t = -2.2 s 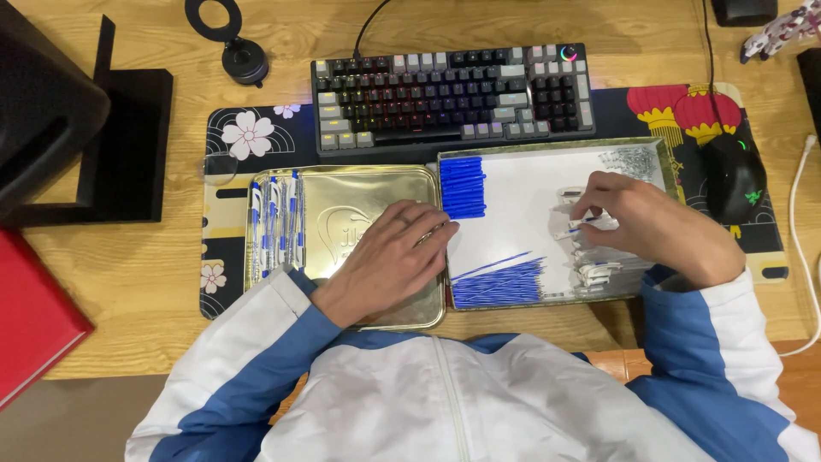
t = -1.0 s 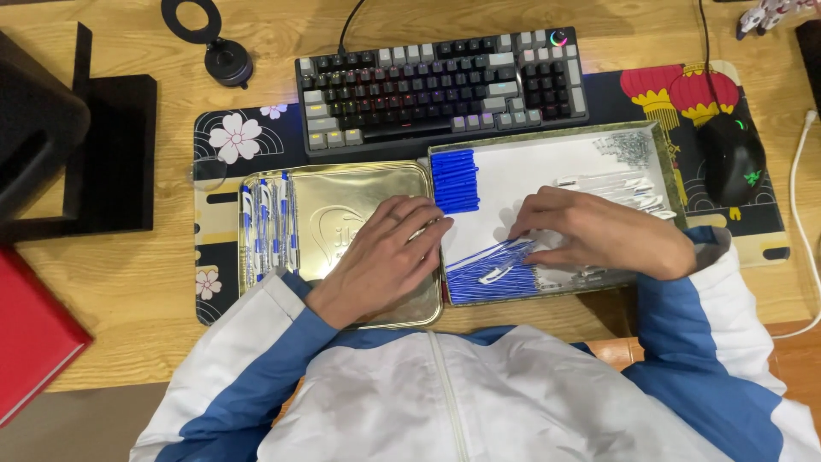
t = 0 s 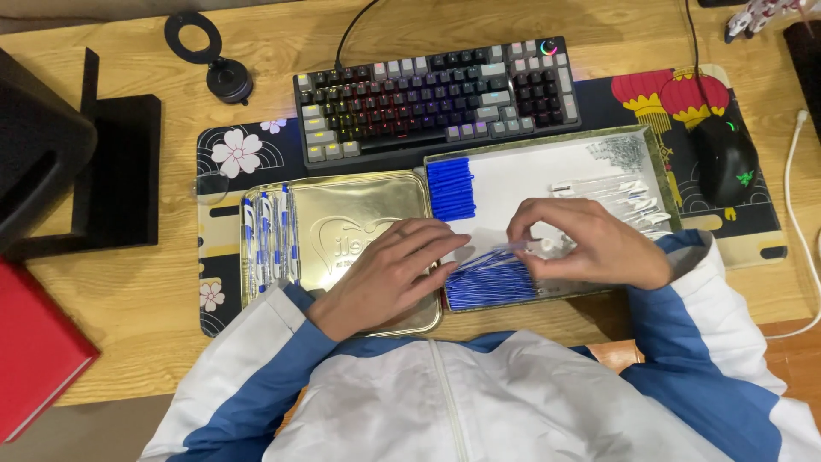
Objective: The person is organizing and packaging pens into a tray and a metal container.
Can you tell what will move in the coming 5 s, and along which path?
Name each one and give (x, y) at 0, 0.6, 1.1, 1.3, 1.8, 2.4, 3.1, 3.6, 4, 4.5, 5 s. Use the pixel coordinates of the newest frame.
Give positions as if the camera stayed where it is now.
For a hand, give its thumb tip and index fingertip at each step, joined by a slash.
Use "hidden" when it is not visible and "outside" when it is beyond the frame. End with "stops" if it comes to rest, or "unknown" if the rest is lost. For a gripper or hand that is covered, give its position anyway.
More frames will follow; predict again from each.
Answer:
clear pen barrel with white clip: (498, 252) (497, 270) (486, 260) (486, 260) (484, 259) (483, 259) stops
small metal spring: hidden hidden hidden hidden hidden hidden hidden hidden hidden (516, 206) (496, 212)
left hand: (449, 267)/(465, 246) (455, 278)/(468, 265) (451, 268)/(462, 250) (451, 268)/(462, 250) (452, 266)/(461, 248) (448, 266)/(456, 249) stops
right hand: (518, 257)/(509, 242) (490, 279)/(468, 269) (581, 178)/(576, 169) (570, 201)/(559, 179) (574, 190)/(571, 177) (615, 169)/(616, 153) (619, 167)/(617, 165) (544, 210)/(534, 199) (528, 223)/(518, 222) (535, 213)/(529, 211) (531, 212)/(523, 209)

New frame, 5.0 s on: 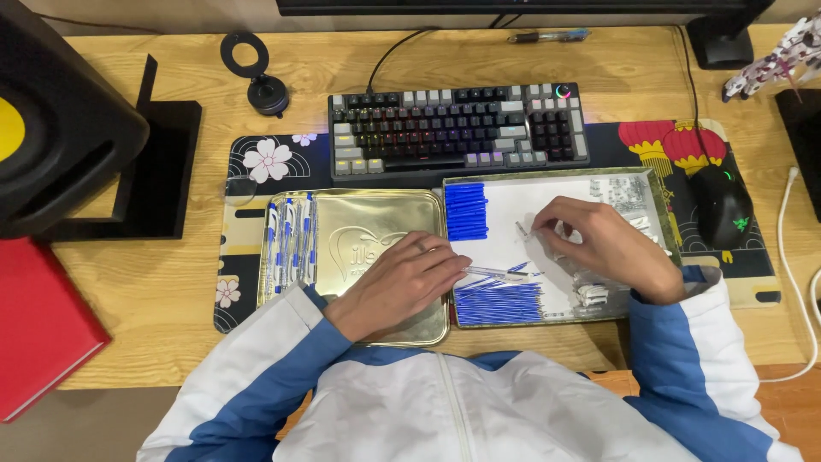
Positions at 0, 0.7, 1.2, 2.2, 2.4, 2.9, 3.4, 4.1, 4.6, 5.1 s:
clear pen barrel with white clip: (493, 272) (494, 271) (488, 239) stops
small metal spring: hidden (512, 243) (533, 228) (529, 226) (524, 227) (526, 228) (526, 225) (521, 226) (519, 229) hidden
left hand: (463, 276)/(467, 263) (460, 275)/(473, 262) (446, 253)/(456, 241) stops
right hand: (543, 236)/(535, 232) (523, 247)/(511, 242) (542, 226)/(541, 225) (538, 225)/(530, 227) (533, 226)/(527, 227) (533, 227)/(527, 231) (536, 223)/(528, 225) (532, 228)/(523, 225) (531, 233)/(527, 228) (533, 233)/(520, 224)

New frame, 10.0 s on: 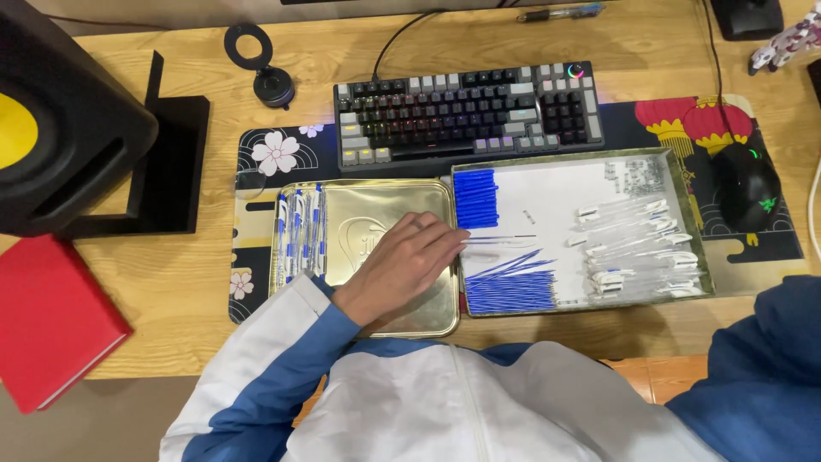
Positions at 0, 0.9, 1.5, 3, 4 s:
clear pen barrel with white clip: (500, 237) (487, 230) (477, 229) (481, 234) (437, 191)
left hand: (459, 249)/(472, 238) (454, 250)/(465, 235) (452, 245)/(465, 232) (453, 248)/(464, 236) (439, 223)/(457, 228)
right hand: (792, 156)/(744, 115) (506, 268)/(502, 257) (501, 295)/(492, 279) (498, 291)/(504, 285) (553, 221)/(533, 228)

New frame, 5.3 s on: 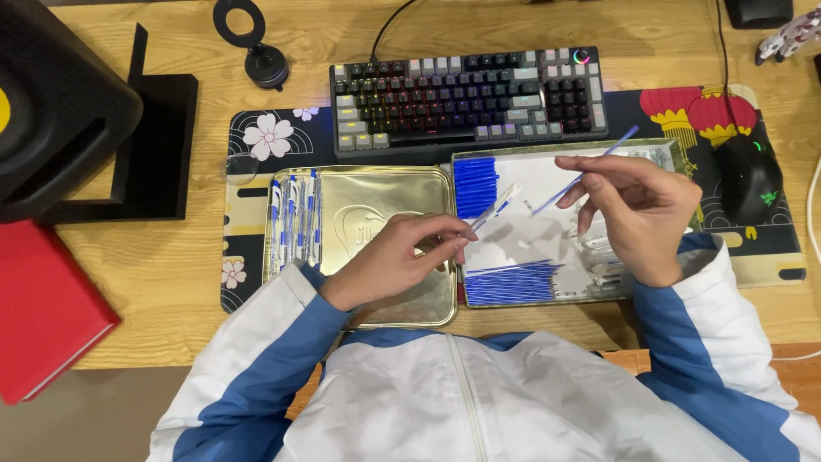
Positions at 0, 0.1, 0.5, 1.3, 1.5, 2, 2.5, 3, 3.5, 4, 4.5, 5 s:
thin blue ink refill: (585, 171) (593, 170) (594, 169) (489, 226) stops
right hand: (586, 171)/(579, 169) (594, 169)/(590, 174) (595, 169)/(593, 177) (531, 217)/(523, 176) (542, 200)/(564, 130) (504, 247)/(492, 238) (507, 247)/(498, 238) (505, 249)/(493, 240) (502, 251)/(491, 245) stops

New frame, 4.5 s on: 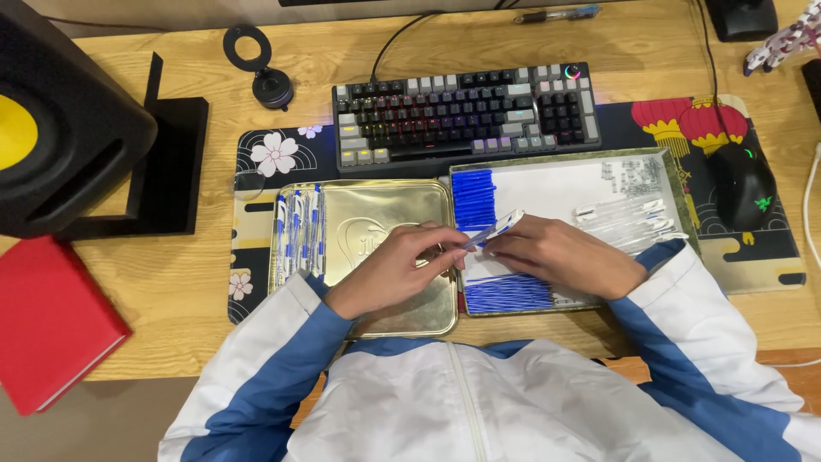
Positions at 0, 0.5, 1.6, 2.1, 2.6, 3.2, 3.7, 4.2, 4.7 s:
blue pen plunger: hidden hidden (493, 260) (503, 251) (544, 233) (544, 224) (551, 213) (550, 216) (546, 230)
left hand: (463, 255)/(475, 250) (463, 255)/(477, 250) (463, 256)/(477, 252) (462, 256)/(476, 249) (460, 256)/(474, 249) (462, 257)/(476, 250) (461, 257)/(474, 250) (460, 256)/(474, 250) (450, 243)/(468, 240)
right hand: (500, 263)/(487, 253) (496, 265)/(485, 255) (496, 270)/(494, 256) (509, 249)/(494, 249) (530, 239)/(532, 234) (532, 226)/(526, 224) (540, 211)/(534, 212) (539, 219)/(530, 218) (536, 234)/(524, 233)

